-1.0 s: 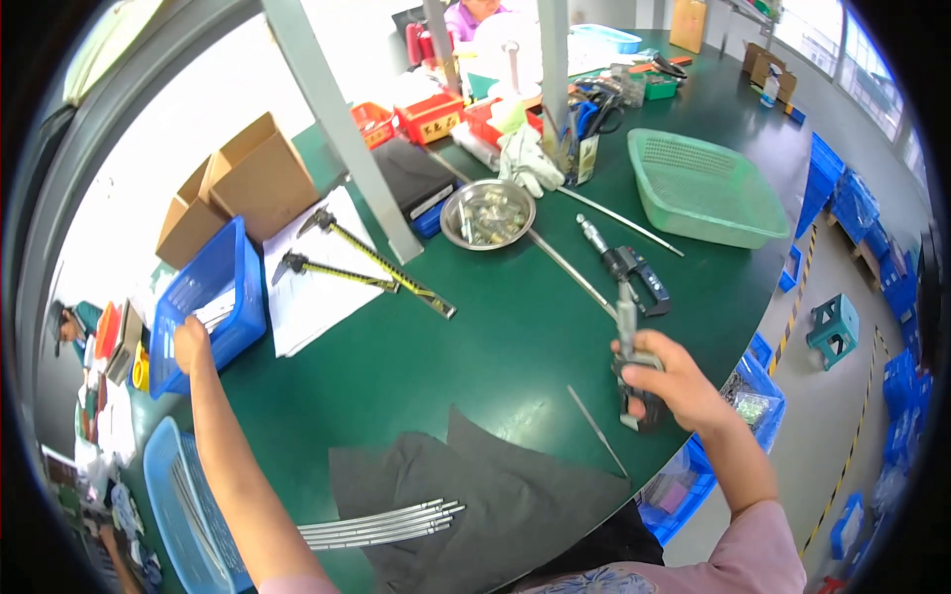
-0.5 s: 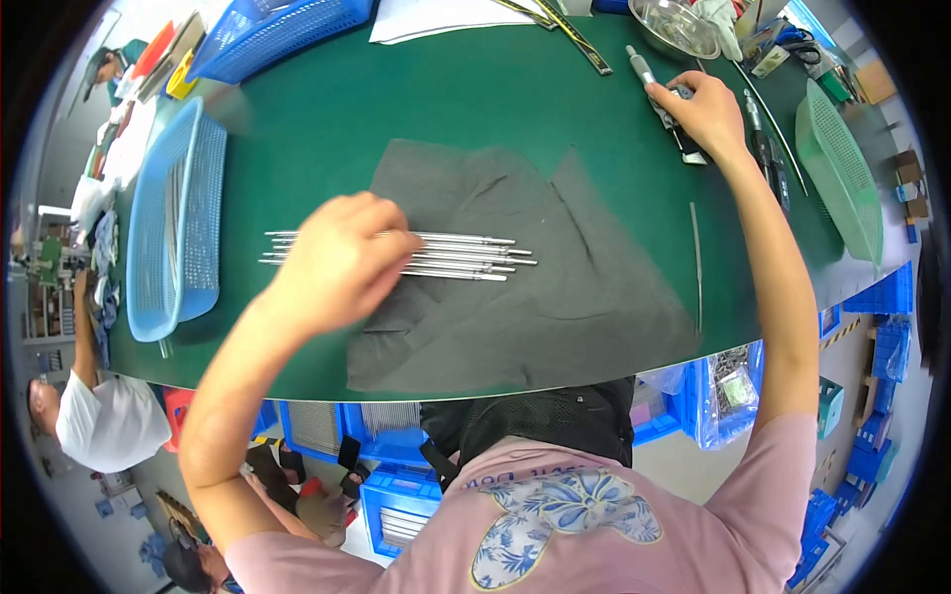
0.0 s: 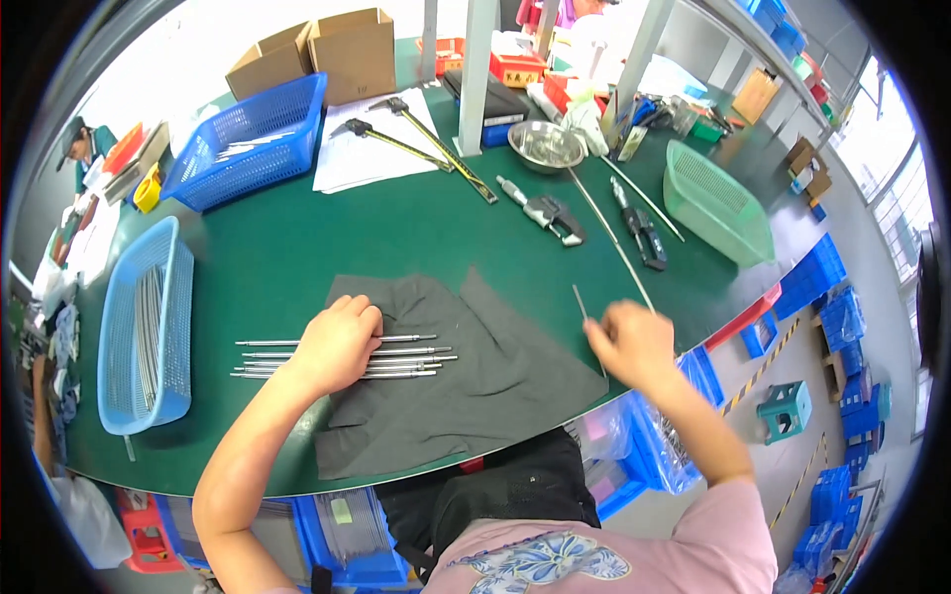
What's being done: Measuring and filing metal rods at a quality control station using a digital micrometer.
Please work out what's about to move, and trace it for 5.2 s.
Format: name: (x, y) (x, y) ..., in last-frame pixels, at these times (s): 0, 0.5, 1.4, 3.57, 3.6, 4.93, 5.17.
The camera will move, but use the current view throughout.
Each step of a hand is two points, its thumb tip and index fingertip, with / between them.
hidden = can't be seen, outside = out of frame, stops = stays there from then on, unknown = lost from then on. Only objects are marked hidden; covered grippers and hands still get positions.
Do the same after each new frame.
thin flat metal file: (590, 330) (605, 330) (587, 398) (572, 393) (573, 402) (574, 393) (572, 392)
steel rod with stepped tip: (336, 340) (357, 334) (495, 418) (503, 422) stops
left hand: (371, 340)/(370, 333) (392, 337)/(398, 326) (537, 414)/(547, 398) (553, 409)/(559, 399) stops
right hand: (591, 322)/(608, 324) (616, 339)/(622, 333) (582, 443)/(585, 411) (573, 451)/(572, 413) (574, 452)/(573, 415) (599, 455)/(583, 418) (583, 455)/(578, 413)

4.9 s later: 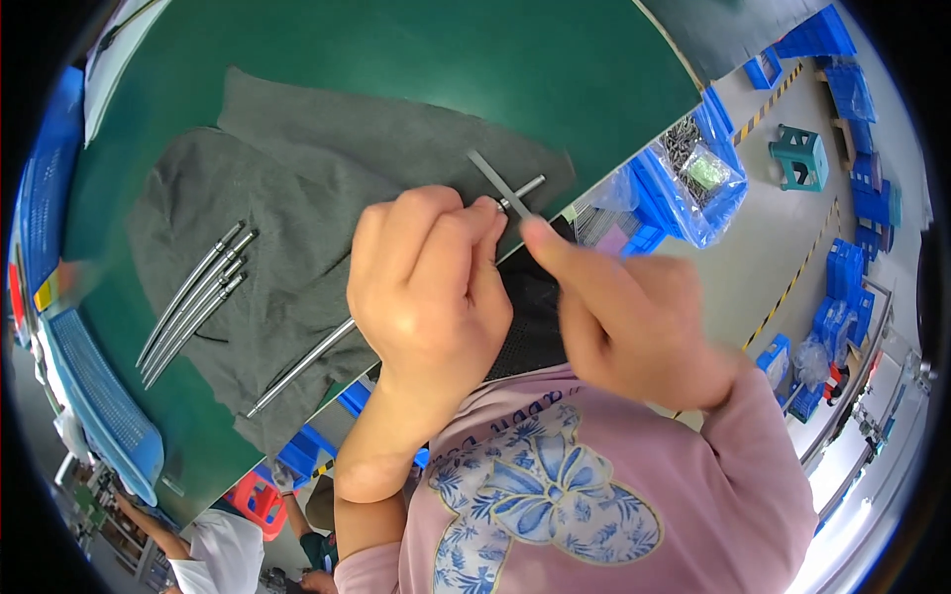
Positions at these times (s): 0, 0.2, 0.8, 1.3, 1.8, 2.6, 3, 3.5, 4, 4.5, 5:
thin flat metal file: (510, 196) (506, 192) (516, 218) (580, 136) (606, 140) (585, 180) (509, 202) (507, 211) (506, 211) (500, 217) (489, 206)
steel rod with stepped tip: (394, 287) (394, 287) (393, 289) (394, 286) (390, 293) (390, 306) (389, 304) (393, 310) (395, 306) stops
left hand: (481, 223)/(484, 214) (482, 221)/(485, 211) (479, 224)/(477, 216) (475, 219)/(473, 211) (472, 231)/(480, 215) (467, 248)/(478, 233) (482, 240)/(479, 230) (483, 247)/(484, 236) unknown
right hand: (592, 281)/(545, 233) (565, 282)/(534, 223) (563, 270)/(538, 237) (535, 204)/(549, 186) (562, 181)/(573, 151) (576, 253)/(575, 215) (538, 257)/(532, 277) (529, 265)/(531, 287) (526, 263)/(539, 291) (530, 269)/(546, 297) (519, 256)/(532, 283)

